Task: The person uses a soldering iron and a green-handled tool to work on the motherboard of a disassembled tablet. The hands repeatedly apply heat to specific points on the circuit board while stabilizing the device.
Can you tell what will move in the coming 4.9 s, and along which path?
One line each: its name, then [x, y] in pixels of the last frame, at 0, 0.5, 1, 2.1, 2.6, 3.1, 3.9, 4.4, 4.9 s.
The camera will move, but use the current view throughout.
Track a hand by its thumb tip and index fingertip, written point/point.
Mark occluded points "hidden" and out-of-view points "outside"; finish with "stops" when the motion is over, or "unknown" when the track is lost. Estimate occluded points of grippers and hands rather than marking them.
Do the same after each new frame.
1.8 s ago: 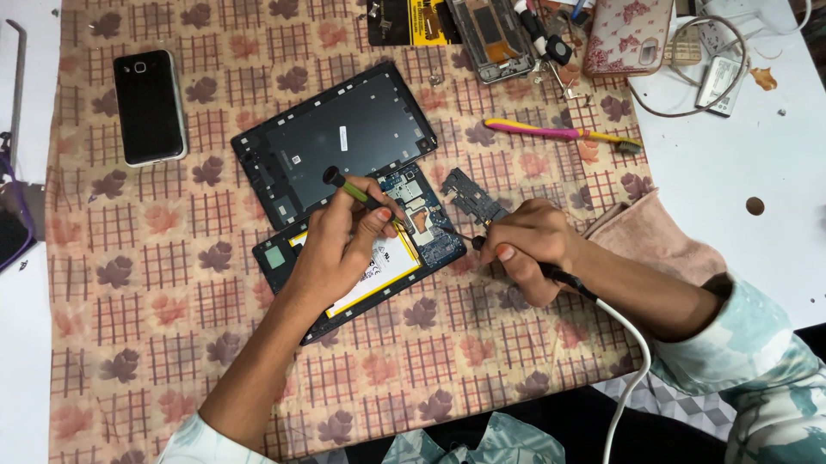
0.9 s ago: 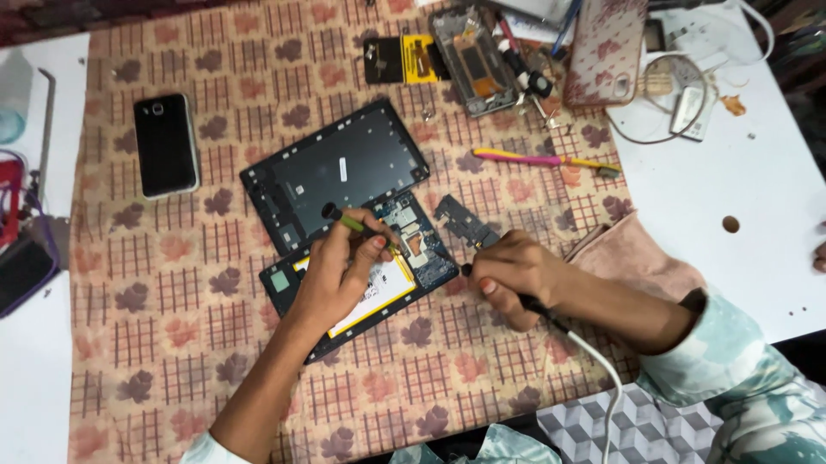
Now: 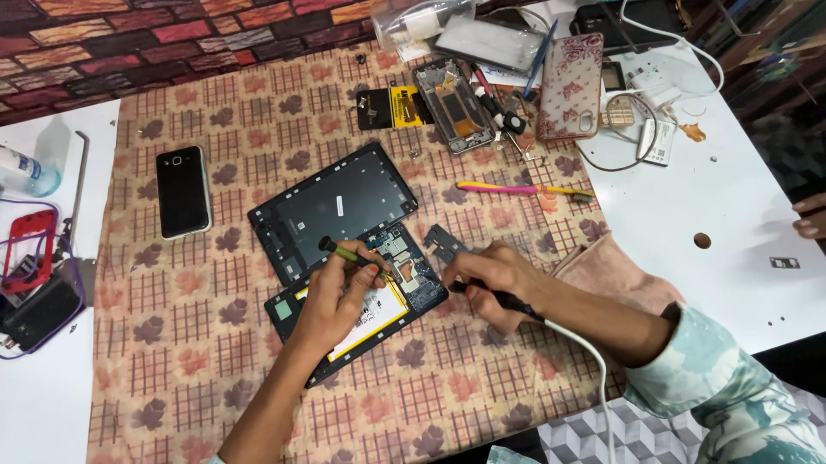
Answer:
black soldering iron with white cord: [490, 295] [492, 286] [487, 297] [487, 305] [491, 301] [481, 325] [495, 294] [498, 274] [490, 299]
right hand: [481, 288]/[463, 285] [485, 281]/[466, 282] [481, 291]/[463, 289] [480, 302]/[466, 300] [485, 297]/[464, 298] [476, 317]/[450, 310] [483, 287]/[470, 291] [491, 269]/[477, 283] [483, 295]/[468, 300]

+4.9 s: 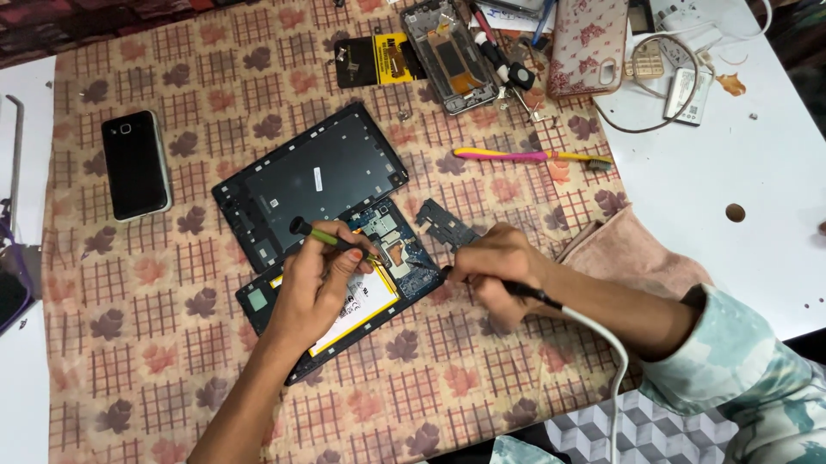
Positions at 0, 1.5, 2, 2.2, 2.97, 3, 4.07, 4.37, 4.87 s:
black soldering iron with white cord: [492, 282] [496, 301] [496, 303] [495, 304] [495, 296] [496, 296] [494, 300] [497, 297] [497, 280]
right hand: [484, 278]/[467, 283] [490, 292]/[469, 292] [487, 292]/[472, 296] [488, 291]/[474, 297] [485, 285]/[467, 288] [485, 284]/[467, 287] [487, 289]/[472, 295] [485, 288]/[474, 294] [475, 273]/[454, 270]

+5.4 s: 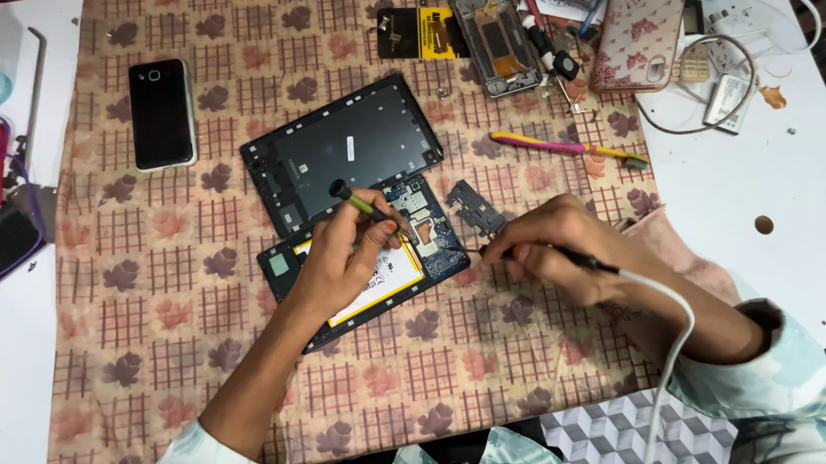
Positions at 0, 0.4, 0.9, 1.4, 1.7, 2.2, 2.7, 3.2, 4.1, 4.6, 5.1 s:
green-handled screwdriver: [372, 210] [371, 210] [372, 210] [373, 210] [373, 210] [374, 210] [365, 206] [379, 218] [389, 226] [379, 215] [376, 215]
black soldering iron with white cord: [537, 254] [543, 255] [546, 259] [543, 259] [539, 260] [537, 262] [538, 265] [536, 267] stops
left hand: [385, 221]/[387, 209] [387, 221]/[387, 210] [388, 220]/[388, 208] [388, 221]/[387, 209] [388, 221]/[388, 209] [388, 221]/[389, 207] [381, 214]/[384, 208] [392, 223]/[390, 213] [404, 233]/[378, 196] stops
right hand: [529, 257]/[495, 257] [537, 253]/[509, 257] [545, 257]/[510, 258] [543, 257]/[511, 256] [536, 253]/[506, 256] [534, 255]/[504, 256] [535, 259]/[504, 259] [530, 260]/[501, 260] [528, 268]/[499, 263] [539, 260]/[504, 260] [533, 266]/[504, 264]

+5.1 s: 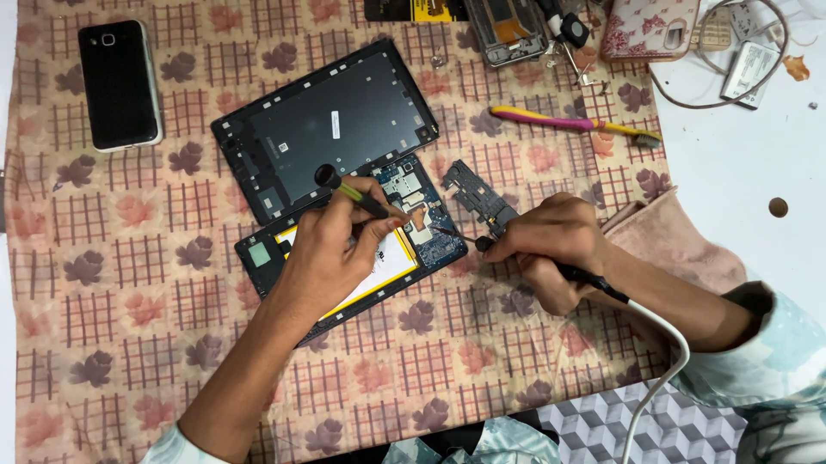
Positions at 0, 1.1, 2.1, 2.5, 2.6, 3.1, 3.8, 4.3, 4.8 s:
black soldering iron with white cord: [536, 262] [535, 261] [535, 261] [537, 261] [538, 261] [536, 260] [532, 267] [520, 298] [532, 261]
right hand: [530, 257]/[499, 254] [531, 256]/[498, 252] [530, 258]/[499, 254] [533, 254]/[502, 255] [532, 253]/[499, 254] [533, 255]/[499, 254] [536, 263]/[499, 257] [514, 288]/[504, 283] [526, 253]/[491, 256]

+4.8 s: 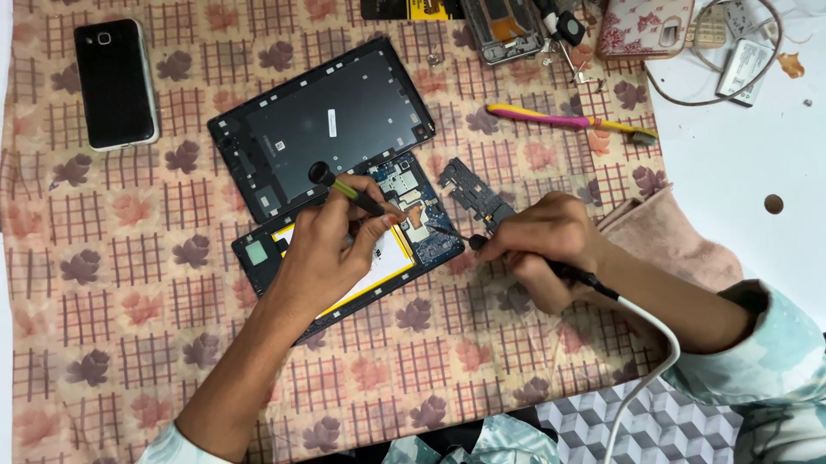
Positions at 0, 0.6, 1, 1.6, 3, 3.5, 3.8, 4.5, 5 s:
black soldering iron with white cord: [529, 259] [524, 291] [516, 299] [521, 287] [530, 265] stops
left hand: [385, 216]/[375, 198] [384, 216]/[376, 198] [385, 217]/[375, 199] [386, 215]/[375, 196] [388, 218]/[378, 199] [387, 217]/[378, 196] [392, 218]/[376, 198] [378, 203]/[373, 191] [377, 201]/[372, 191]
right hand: [523, 251]/[489, 255] [517, 285]/[509, 280] [516, 299]/[512, 289] [515, 287]/[492, 274] [534, 257]/[497, 253] [532, 258]/[494, 255] [526, 251]/[493, 254] [535, 259]/[495, 254] [537, 256]/[498, 252]

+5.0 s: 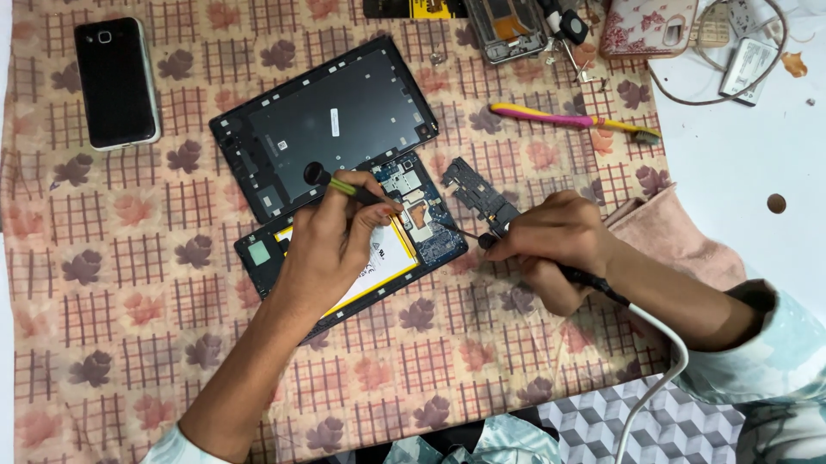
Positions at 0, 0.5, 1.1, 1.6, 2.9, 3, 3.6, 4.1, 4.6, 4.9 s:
black soldering iron with white cord: [538, 260] [546, 258] [541, 257] [541, 259] [539, 259] [540, 257] [538, 260] [531, 274] [513, 291] [518, 290]
right hand: [540, 255]/[501, 251] [542, 249]/[507, 247] [541, 249]/[507, 248] [540, 250]/[505, 248] [541, 249]/[506, 247] [539, 248]/[506, 247] [536, 252]/[503, 249] [529, 268]/[501, 261] [517, 288]/[492, 272] [518, 280]/[492, 271]

